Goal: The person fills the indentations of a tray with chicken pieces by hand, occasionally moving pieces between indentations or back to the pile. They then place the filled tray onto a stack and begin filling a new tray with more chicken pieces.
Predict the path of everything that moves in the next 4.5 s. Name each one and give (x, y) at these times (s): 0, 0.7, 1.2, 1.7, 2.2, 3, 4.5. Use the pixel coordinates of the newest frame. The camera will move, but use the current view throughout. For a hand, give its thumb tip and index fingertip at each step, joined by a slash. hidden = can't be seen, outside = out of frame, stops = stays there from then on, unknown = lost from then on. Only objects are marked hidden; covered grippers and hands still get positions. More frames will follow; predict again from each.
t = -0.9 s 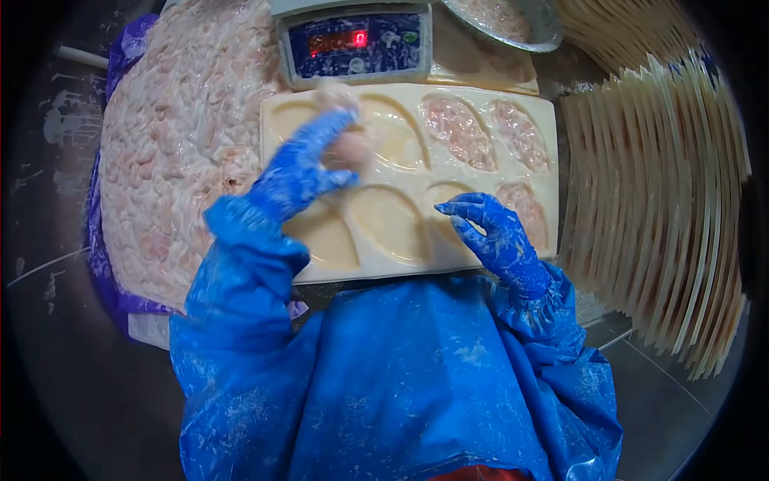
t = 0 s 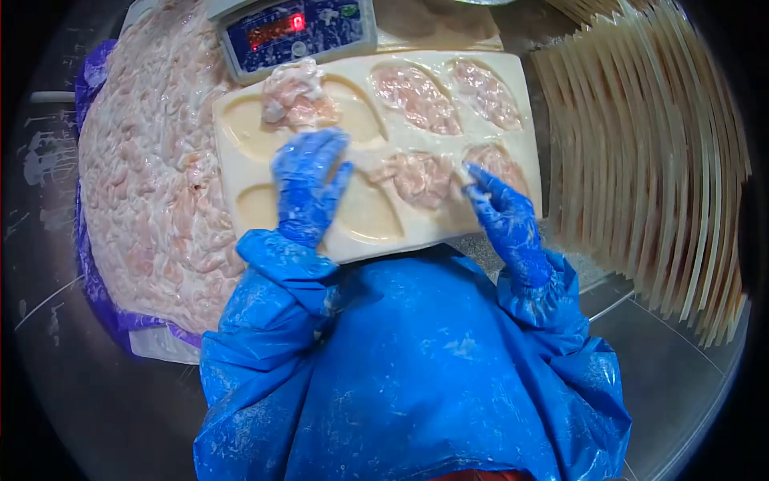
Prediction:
raw pink chicken piece: (418, 178) (427, 199) (418, 147) (438, 192) (424, 193) stops
raw coated chicken piece: (292, 87) (292, 87) (292, 87) (292, 87) (292, 87) (374, 202) (358, 210)
raw pink chicken piece: (309, 112) (309, 112) (309, 112) (309, 112) (309, 112) (309, 112) (340, 123)
left hand: (349, 166)/(349, 142) (414, 218)/(421, 195) (404, 189)/(409, 169) (425, 214)/(431, 182) (441, 207)/(445, 152) (365, 216)/(369, 203) (336, 120)/(324, 105)
right hand: (466, 190)/(467, 165) (445, 206)/(438, 196) (435, 197)/(429, 171) (464, 227)/(458, 219) (476, 207)/(468, 193) (446, 216)/(437, 205) (401, 219)/(394, 209)

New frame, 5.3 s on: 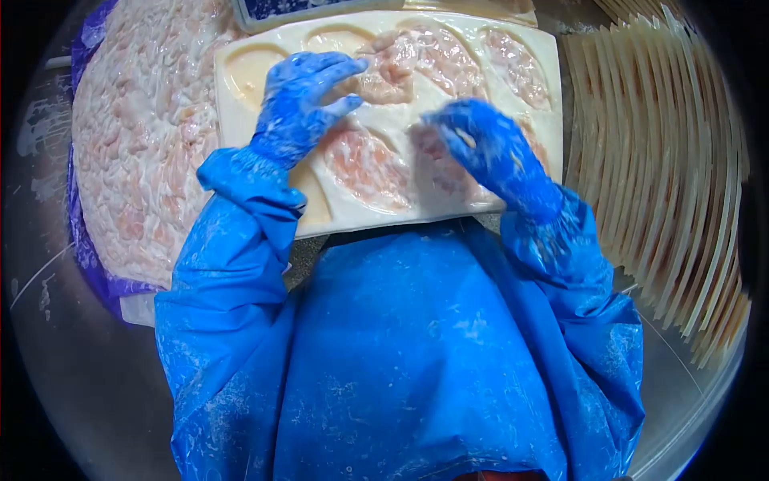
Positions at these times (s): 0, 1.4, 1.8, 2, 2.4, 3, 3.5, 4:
raw pink chicken piece: (384, 72) (394, 95) (376, 88) (368, 85) (312, 57) stops
small pale chicken piece: hidden hidden hidden hidden hidden (129, 123) (287, 107) (294, 93)
left hand: (360, 103)/(371, 69) (346, 69)/(355, 33) (423, 90)/(410, 38) (378, 77)/(345, 15) (191, 169)/(182, 141) (163, 123)/(150, 97) (283, 120)/(282, 101) (282, 104)/(280, 88)
right hand: (439, 131)/(428, 112) (419, 105)/(405, 91) (453, 111)/(440, 93) (471, 125)/(458, 107) (467, 148)/(449, 124) (413, 171)/(390, 150) (297, 102)/(289, 85) (317, 92)/(312, 78)

